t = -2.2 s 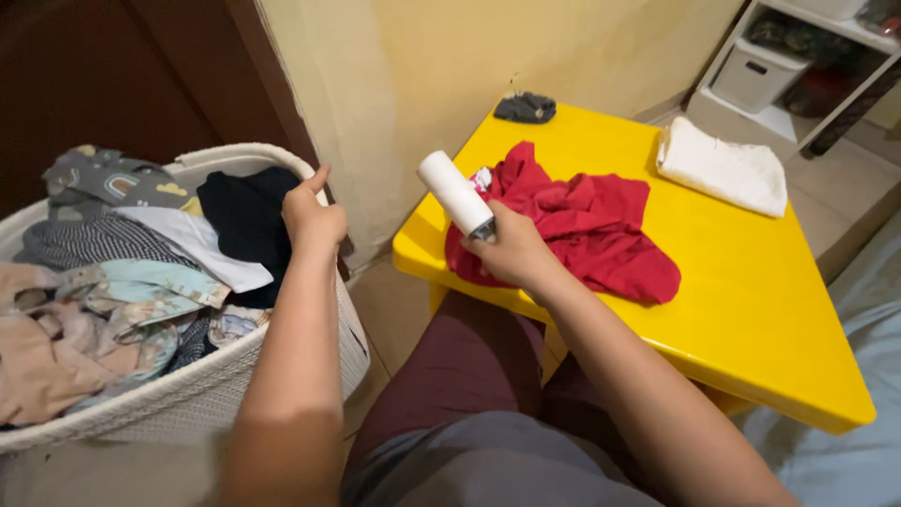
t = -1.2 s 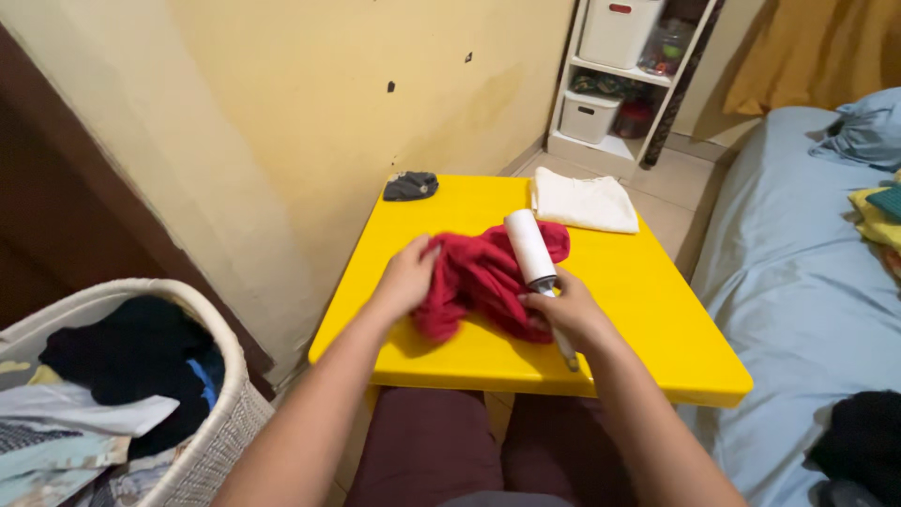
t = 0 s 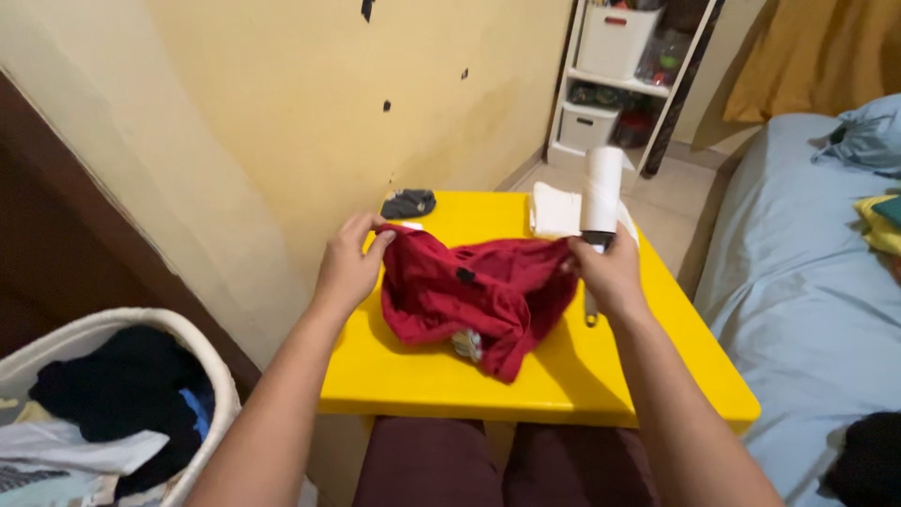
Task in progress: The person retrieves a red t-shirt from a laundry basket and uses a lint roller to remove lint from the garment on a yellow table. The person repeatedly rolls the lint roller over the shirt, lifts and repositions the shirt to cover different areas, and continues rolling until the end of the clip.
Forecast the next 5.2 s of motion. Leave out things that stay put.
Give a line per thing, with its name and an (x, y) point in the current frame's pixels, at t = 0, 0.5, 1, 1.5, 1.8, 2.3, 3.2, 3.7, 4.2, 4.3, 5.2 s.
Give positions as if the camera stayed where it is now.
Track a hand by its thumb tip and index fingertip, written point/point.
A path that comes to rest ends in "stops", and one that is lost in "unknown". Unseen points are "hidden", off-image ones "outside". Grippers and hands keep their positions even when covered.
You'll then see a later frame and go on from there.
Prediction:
red t-shirt: (476, 293) (483, 304) (515, 300) (515, 168) (473, 193) (463, 263) (448, 245) (450, 260) (461, 259) (463, 257) (459, 245)
white lint roller: (598, 223) (534, 256) (622, 247) (688, 88) (695, 149) (606, 264) (556, 274) (556, 281) (557, 279) (557, 278) (695, 227)
left hand: (391, 233)/(383, 228) (445, 223)/(444, 227) (435, 305)/(419, 289) (374, 46)/(376, 50) (416, 144)/(405, 133) (388, 280)/(385, 275) (348, 262)/(341, 241) (359, 264)/(355, 274) (400, 269)/(392, 257) (408, 277)/(398, 265) (299, 200)/(290, 201)
right hand: (572, 241)/(580, 235) (530, 283)/(531, 268) (590, 257)/(586, 260) (640, 96)/(640, 96) (654, 171)/(651, 183) (593, 289)/(608, 297) (569, 286)/(580, 286) (570, 293)/(580, 291) (576, 291)/(583, 289) (576, 290)/(583, 289) (663, 230)/(657, 240)

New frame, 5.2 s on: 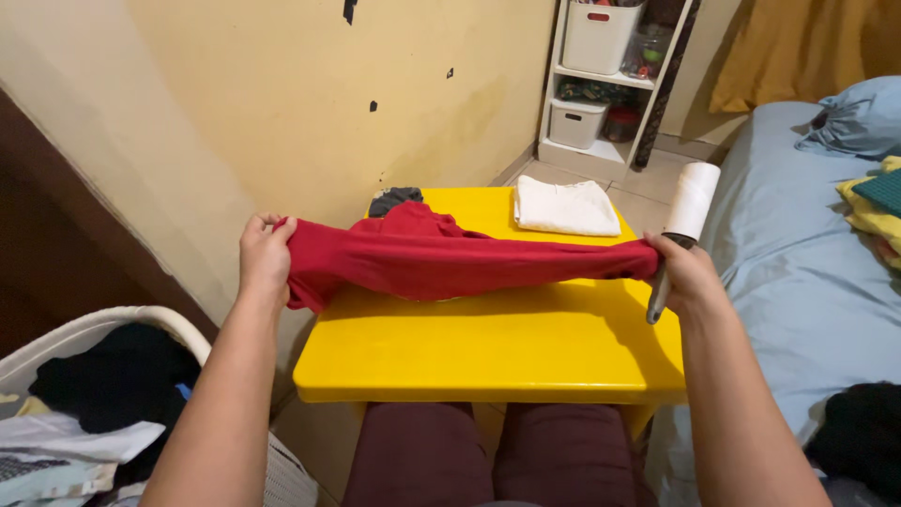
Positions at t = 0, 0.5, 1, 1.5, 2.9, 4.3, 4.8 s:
red t-shirt: (443, 261) (436, 268) (437, 193) (498, 183) (471, 273) (476, 257) (482, 272)
white lint roller: (683, 228) (666, 230) (662, 99) (734, 162) (610, 279) (631, 282) (655, 287)
left hand: (291, 216)/(282, 218) (287, 222)/(290, 212) (277, 81)/(285, 90) (353, 198)/(351, 199) (354, 304)/(356, 298) (378, 285)/(387, 290) (364, 315)/(362, 312)
right hand: (651, 232)/(647, 242) (634, 245)/(634, 250) (628, 108)/(624, 115) (690, 184)/(688, 197) (625, 299)/(635, 291) (636, 306)/(653, 304) (633, 307)/(649, 317)

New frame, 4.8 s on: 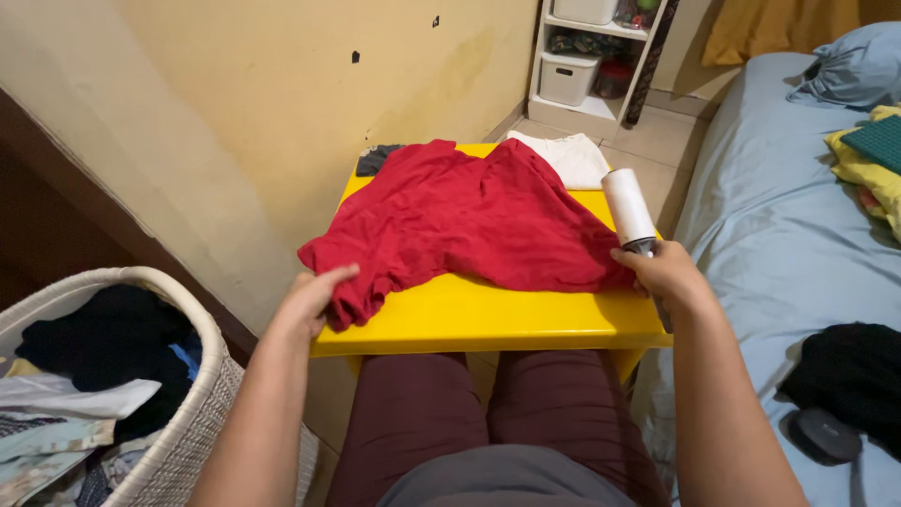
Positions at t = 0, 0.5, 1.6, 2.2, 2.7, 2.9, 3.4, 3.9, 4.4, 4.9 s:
red t-shirt: (467, 221) (463, 229) (440, 155) (455, 189) (447, 227) (441, 202) (446, 198) (442, 204) stops
white lint roller: (636, 232) (653, 249) (689, 71) (687, 169) (644, 182) (607, 172) (598, 197) (609, 191) (619, 180) (623, 177)
left hand: (352, 266)/(349, 264) (324, 280)/(294, 260) (282, 98)/(286, 91) (314, 232)/(338, 227) (314, 217)/(324, 221) (307, 189)/(325, 209) (325, 255)/(304, 259) (272, 228)/(275, 231) (294, 228)/(291, 232) (293, 224)/(294, 229)
right hand: (615, 252)/(629, 262) (642, 282)/(664, 293) (652, 56)/(641, 62) (674, 208)/(682, 210) (621, 212)/(626, 218) (590, 189)/(598, 196) (587, 228)/(608, 229) (589, 211)/(592, 212) (588, 196)/(597, 202) (596, 195)/(610, 207)

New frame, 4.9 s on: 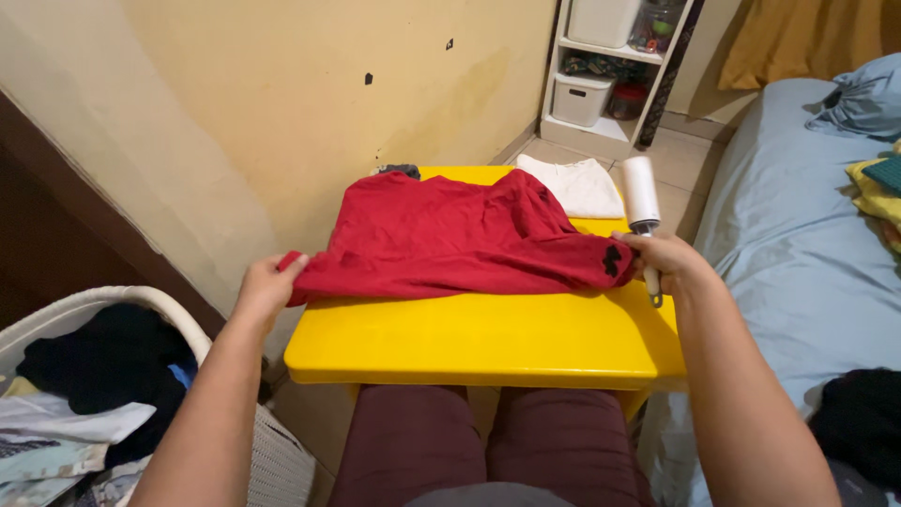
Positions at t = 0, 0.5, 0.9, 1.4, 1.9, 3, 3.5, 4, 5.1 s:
red t-shirt: (453, 239) (455, 250) (451, 246) (447, 215) (431, 256) (436, 257) (437, 262) (440, 262) (418, 247)
white lint roller: (643, 218) (657, 230) (684, 229) (773, 163) (583, 245) (653, 231) (665, 244) (644, 258) (580, 208)
left hand: (303, 257)/(304, 261) (291, 252)/(295, 251) (266, 258)/(261, 257) (210, 189)/(221, 190) (264, 304)/(260, 282) (262, 289)/(258, 267) (261, 288)/(259, 266) (260, 281)/(259, 258) (233, 230)/(239, 233)
right hand: (614, 235)/(629, 248) (625, 250)/(643, 263) (653, 246)/(649, 250) (684, 177)/(676, 182) (582, 281)/(582, 270) (605, 242)/(610, 250) (622, 250)/(619, 249) (622, 277)/(641, 289) (561, 235)/(585, 249)

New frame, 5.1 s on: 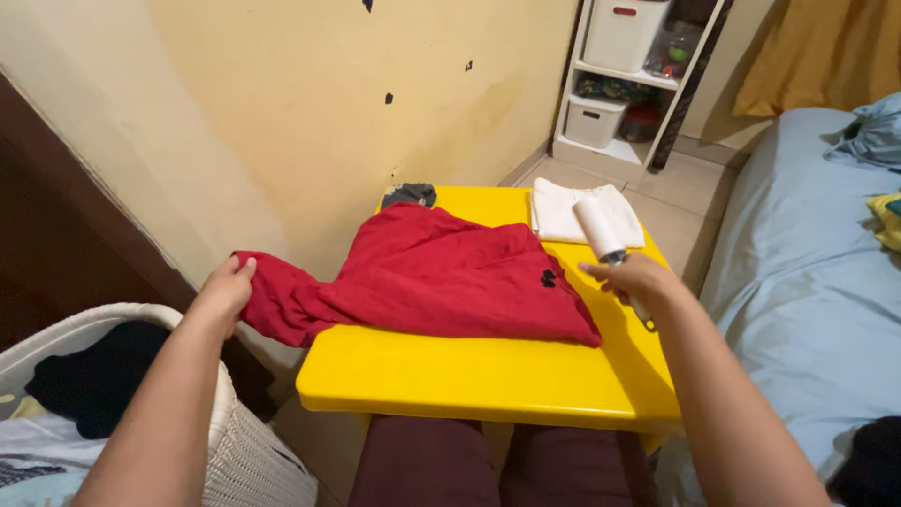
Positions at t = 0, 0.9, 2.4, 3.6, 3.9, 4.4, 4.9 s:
red t-shirt: (436, 279) (436, 286) (424, 268) (430, 257) (439, 228) (430, 291) (411, 260)
white lint roller: (608, 246) (560, 207) (562, 233) (581, 287) stops
left hand: (251, 260)/(256, 262) (242, 276)/(242, 260) (286, 283)/(278, 273) (260, 222)/(261, 222) (259, 231)/(268, 234) (285, 282)/(287, 284) (240, 240)/(242, 247)
right hand: (586, 272)/(609, 286) (566, 246)/(564, 234) (567, 263)/(585, 256) (560, 213)/(561, 217) (634, 150)/(601, 160) (565, 260)/(557, 258) (594, 220)/(585, 225)

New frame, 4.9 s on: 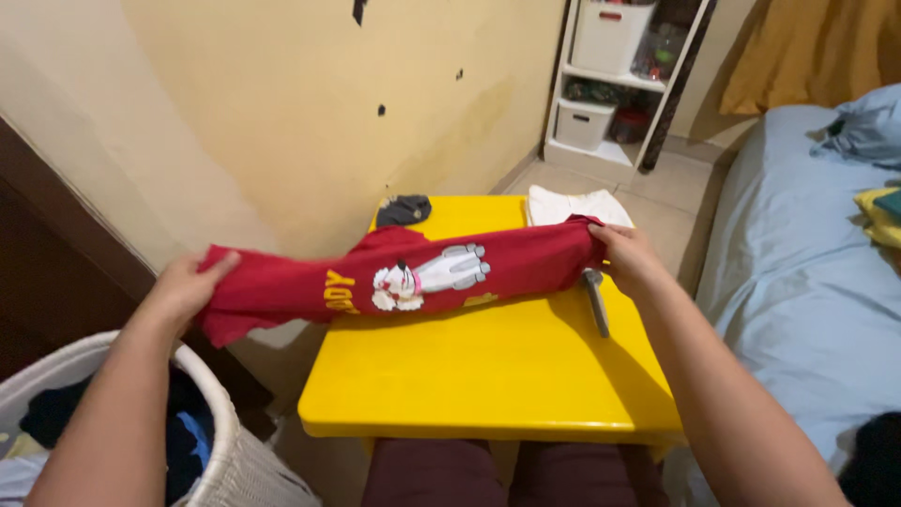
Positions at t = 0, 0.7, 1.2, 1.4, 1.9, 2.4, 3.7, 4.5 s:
red t-shirt: (408, 275) (397, 284) (403, 306) (421, 321) (425, 323) (435, 324) (435, 321) (416, 329)
left hand: (231, 261)/(234, 268) (193, 224)/(202, 232) (243, 279)/(248, 281) (308, 323)/(294, 314) (300, 325)/(287, 321) (300, 325)/(289, 315) (294, 320)/(282, 313) (177, 288)/(175, 293)
right hand: (593, 227)/(584, 232) (574, 235)/(562, 237) (563, 287)/(548, 244) (552, 351)/(552, 327) (522, 309)/(530, 298) (565, 264)/(579, 254) (589, 308)/(591, 309) (599, 314)/(585, 314)

